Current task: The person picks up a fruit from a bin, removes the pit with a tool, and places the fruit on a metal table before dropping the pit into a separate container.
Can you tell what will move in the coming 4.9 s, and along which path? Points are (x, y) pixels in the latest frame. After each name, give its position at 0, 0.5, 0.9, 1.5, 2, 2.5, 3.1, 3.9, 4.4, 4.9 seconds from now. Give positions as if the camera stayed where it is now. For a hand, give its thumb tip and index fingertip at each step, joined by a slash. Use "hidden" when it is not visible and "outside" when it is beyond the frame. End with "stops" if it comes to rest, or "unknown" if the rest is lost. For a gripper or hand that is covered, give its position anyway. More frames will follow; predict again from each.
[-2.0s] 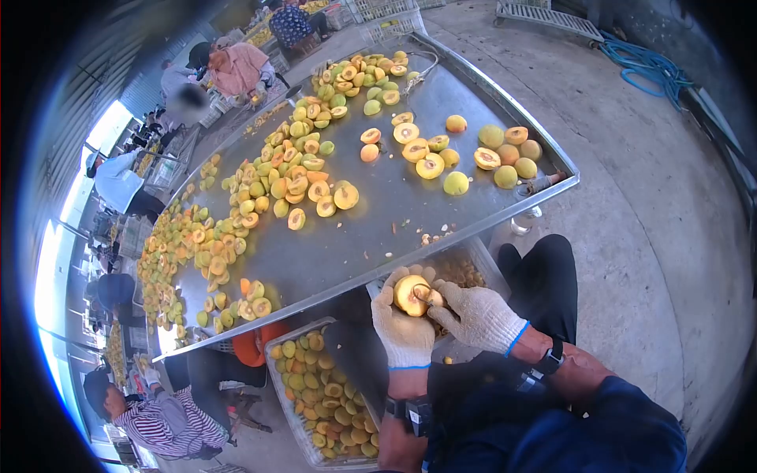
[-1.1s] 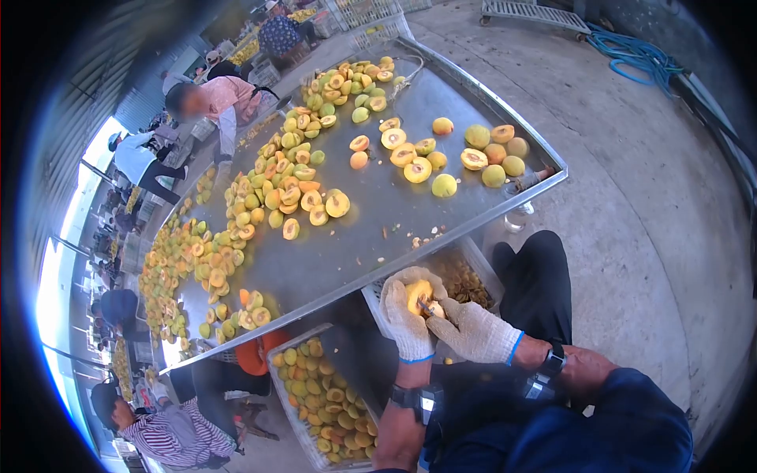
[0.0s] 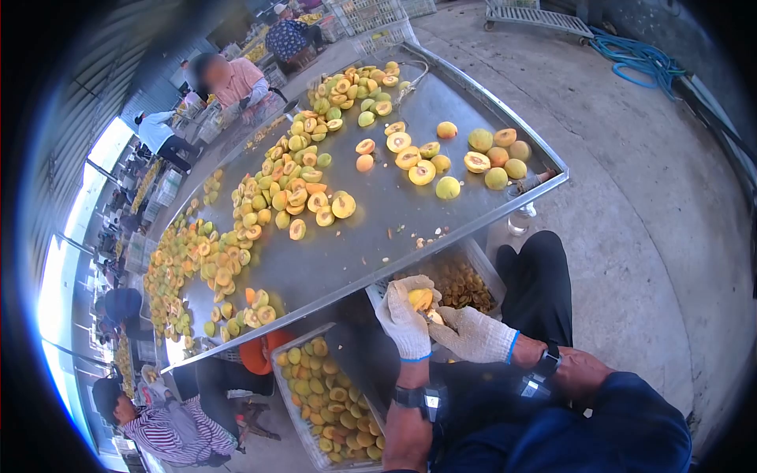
pitting tool: (433, 317) (435, 318) (434, 317) (432, 309) (441, 302) (436, 307) (433, 314) (444, 307) (450, 291) (446, 277)
yellow peach half: (420, 299) (423, 303) (423, 301) (419, 294) (424, 287) (424, 300) (422, 301) (431, 299) (280, 383) hidden
left hand: (393, 282)/(425, 283) (398, 281)/(433, 291) (397, 281)/(431, 287) (388, 280)/(417, 279) (394, 277)/(421, 274) (406, 280)/(423, 277) (398, 284)/(421, 287) (404, 277)/(425, 284) (276, 384)/(270, 369) (352, 419)/(340, 418)
right hand: (431, 326)/(436, 327) (432, 329)/(437, 326) (430, 325)/(429, 331) (431, 319)/(440, 313) (439, 314)/(448, 305) (432, 315)/(441, 315) (430, 318)/(438, 330) (444, 313)/(458, 312) (449, 296)/(454, 307) (444, 282)/(452, 296)

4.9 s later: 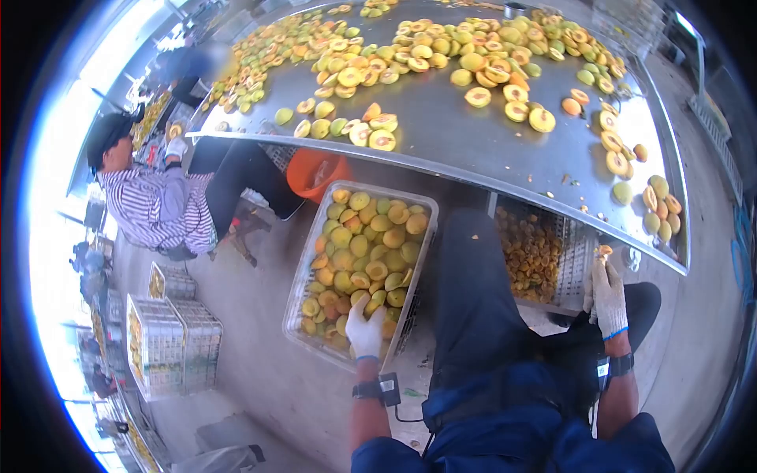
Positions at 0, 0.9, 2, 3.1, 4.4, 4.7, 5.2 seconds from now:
yellow-green peach half: (622, 193) (622, 193) (622, 193) (622, 193) (591, 228) (586, 234) (585, 238)
left hand: (380, 309)/(366, 298) (321, 316)/(303, 314) (329, 287)/(320, 287) (585, 249)/(588, 226) (602, 202)/(611, 205) (596, 205)/(605, 214) (592, 205)/(603, 218)
right hand: (600, 261)/(591, 277) (603, 247)/(592, 261) (583, 260)/(578, 270) (604, 265)/(591, 287) (614, 263)/(605, 264) stops

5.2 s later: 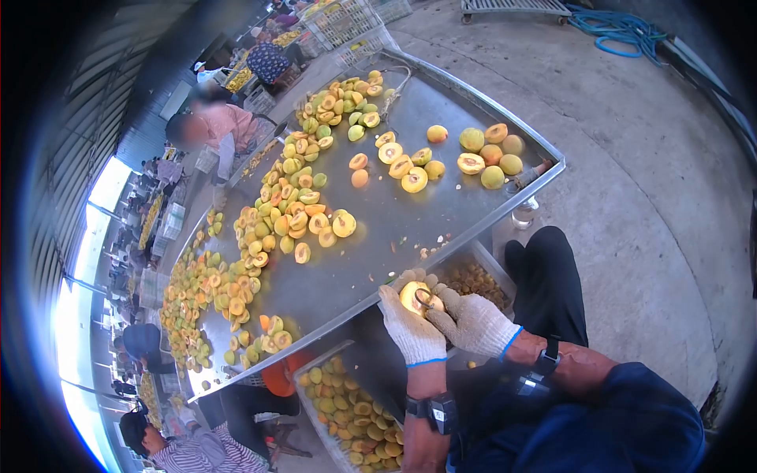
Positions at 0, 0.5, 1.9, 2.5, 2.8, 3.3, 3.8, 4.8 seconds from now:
pitting tool: (432, 300) (428, 306) (437, 325) (436, 326) (461, 281) (456, 278) (450, 280) (487, 265)
yellow-green peach half: (414, 298) (409, 302) (424, 311) (423, 303) (380, 310) hidden hidden hidden
yellow peach half: (414, 180) (414, 180) (414, 180) (414, 180) (414, 180) (414, 180) (414, 180) (427, 208)
left hand: (379, 290)/(407, 276) (371, 294)/(404, 282) (386, 293)/(431, 298) (388, 290)/(419, 290) (352, 313)/(359, 303) (341, 454)/(341, 454) (294, 417)/(294, 411) (431, 207)/(415, 197)
right hand: (430, 312)/(439, 298) (424, 321)/(431, 294) (432, 335)/(435, 337) (441, 329)/(455, 353) (463, 279)/(470, 301) (456, 277)/(465, 293) (450, 283)/(458, 304) (476, 271)/(477, 283)

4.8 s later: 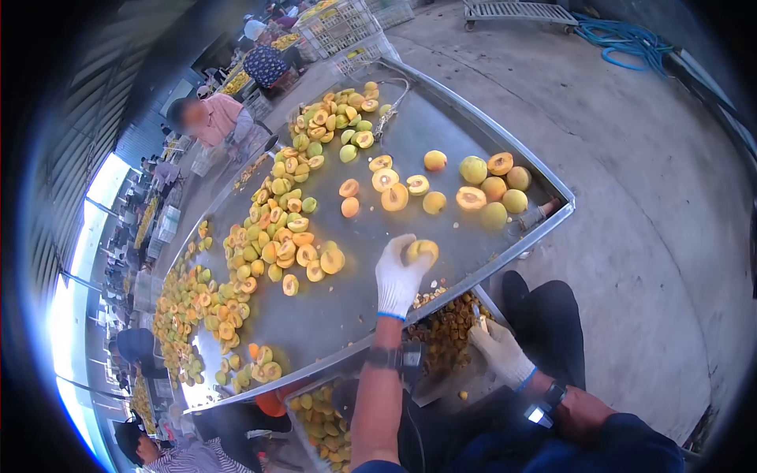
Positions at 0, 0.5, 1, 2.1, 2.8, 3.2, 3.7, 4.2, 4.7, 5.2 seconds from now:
pitting tool: (483, 323) (468, 326) (452, 343) (417, 375) (420, 383) (421, 390) (422, 391) (423, 395) (427, 401) (442, 400)
yellow peach half: (421, 253) (436, 351) (429, 359) (403, 373) (406, 376) (405, 380) (405, 381) (404, 392) (411, 396) (433, 396)
left hand: (425, 253)/(409, 239) (418, 350)/(432, 322) (410, 360)/(421, 335) (363, 369)/(396, 349) (371, 362)/(399, 358) (357, 371)/(398, 363) (354, 372)/(404, 364) (353, 392)/(404, 371) (356, 388)/(414, 374) (396, 368)/(444, 381)
right hand: (471, 330)/(470, 341) (452, 340)/(452, 327) (438, 362)/(442, 344) (415, 389)/(433, 369) (415, 396)/(425, 378) (417, 404)/(426, 394) (419, 404)/(429, 394) (421, 408)/(427, 403) (422, 412)/(432, 417) (440, 405)/(460, 417)

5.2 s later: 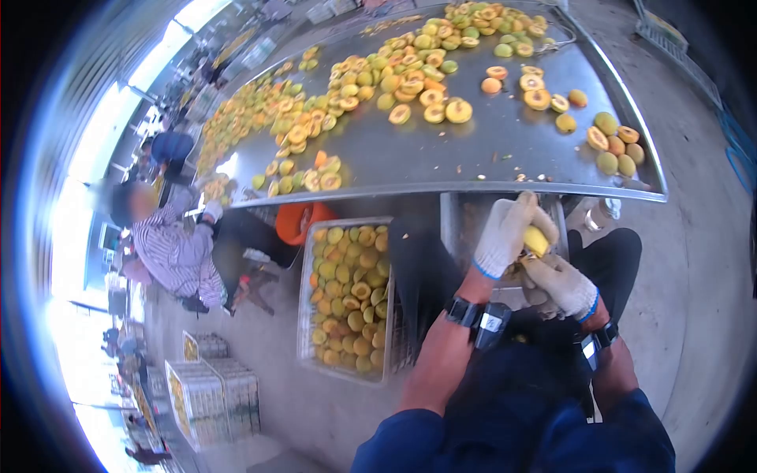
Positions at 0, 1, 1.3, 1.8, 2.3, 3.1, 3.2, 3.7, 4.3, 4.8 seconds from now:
pitting tool: (530, 258) (530, 229) (520, 234) (509, 237) (504, 241) (524, 235) (526, 229) (522, 230) (560, 186) (541, 203)
yellow peach half: (536, 241) (329, 264) hidden hidden hidden hidden hidden hidden hidden hidden
large yellow peach half: (458, 111) (458, 111) (458, 111) (458, 111) (458, 111) (458, 111) (458, 111) (463, 110) (512, 173) (521, 207)
left hand: (526, 190)/(546, 236) (344, 257)/(323, 251) (294, 338)/(293, 335) (317, 355)/(308, 349) (311, 322)/(310, 324) (515, 224)/(512, 217) (500, 206)/(498, 196) (464, 113)/(446, 104) (513, 173)/(514, 162) (521, 204)/(516, 185)
right hand: (528, 261)/(533, 288) (527, 229)/(527, 248) (517, 236)/(519, 254) (507, 237)/(510, 255) (502, 244)/(513, 251) (523, 237)/(518, 261) (523, 235)/(520, 258) (516, 239)/(517, 252) (547, 195)/(551, 181) (540, 210)/(544, 199)

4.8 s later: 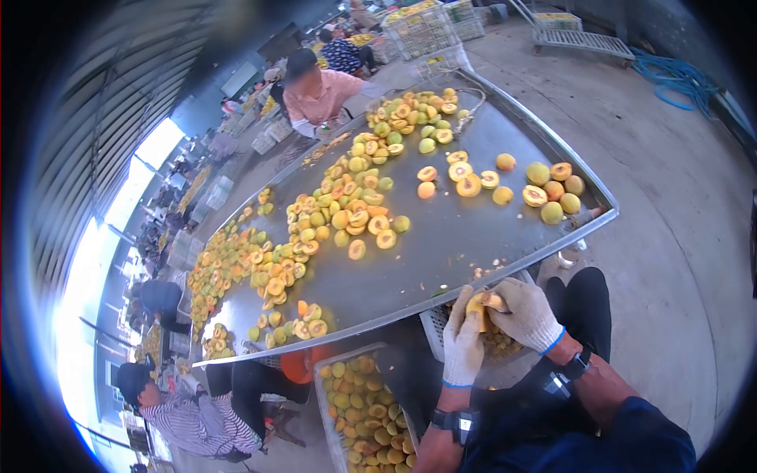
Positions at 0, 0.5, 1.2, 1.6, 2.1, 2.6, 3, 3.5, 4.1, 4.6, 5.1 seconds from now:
pitting tool: (493, 302) (488, 322) (475, 331) (474, 338) (480, 345) (486, 348) (495, 347) (496, 341) (491, 338) (490, 343) (482, 343)
large yellow peach half: (478, 311) (460, 321) (464, 325) (463, 328) (469, 331) (474, 331) (484, 327) (486, 326) (479, 327) (482, 329) (470, 330)
left hand: (475, 312)/(469, 290) (434, 318)/(453, 303) (438, 316)/(455, 307) (438, 319)/(453, 308) (448, 319)/(468, 314) (451, 320)/(474, 312) (464, 320)/(485, 312) (470, 312)/(488, 308) (459, 303)/(485, 301) (459, 315)/(479, 310) (445, 316)/(467, 312)
right hand: (494, 309)/(494, 297) (484, 338)/(490, 331) (473, 341)/(481, 336) (469, 349)/(473, 346) (473, 354)/(474, 372) (478, 352)/(483, 375) (488, 350)/(495, 378) (487, 352)/(495, 373) (488, 343)/(490, 365) (486, 346)/(487, 371) (479, 350)/(480, 357)

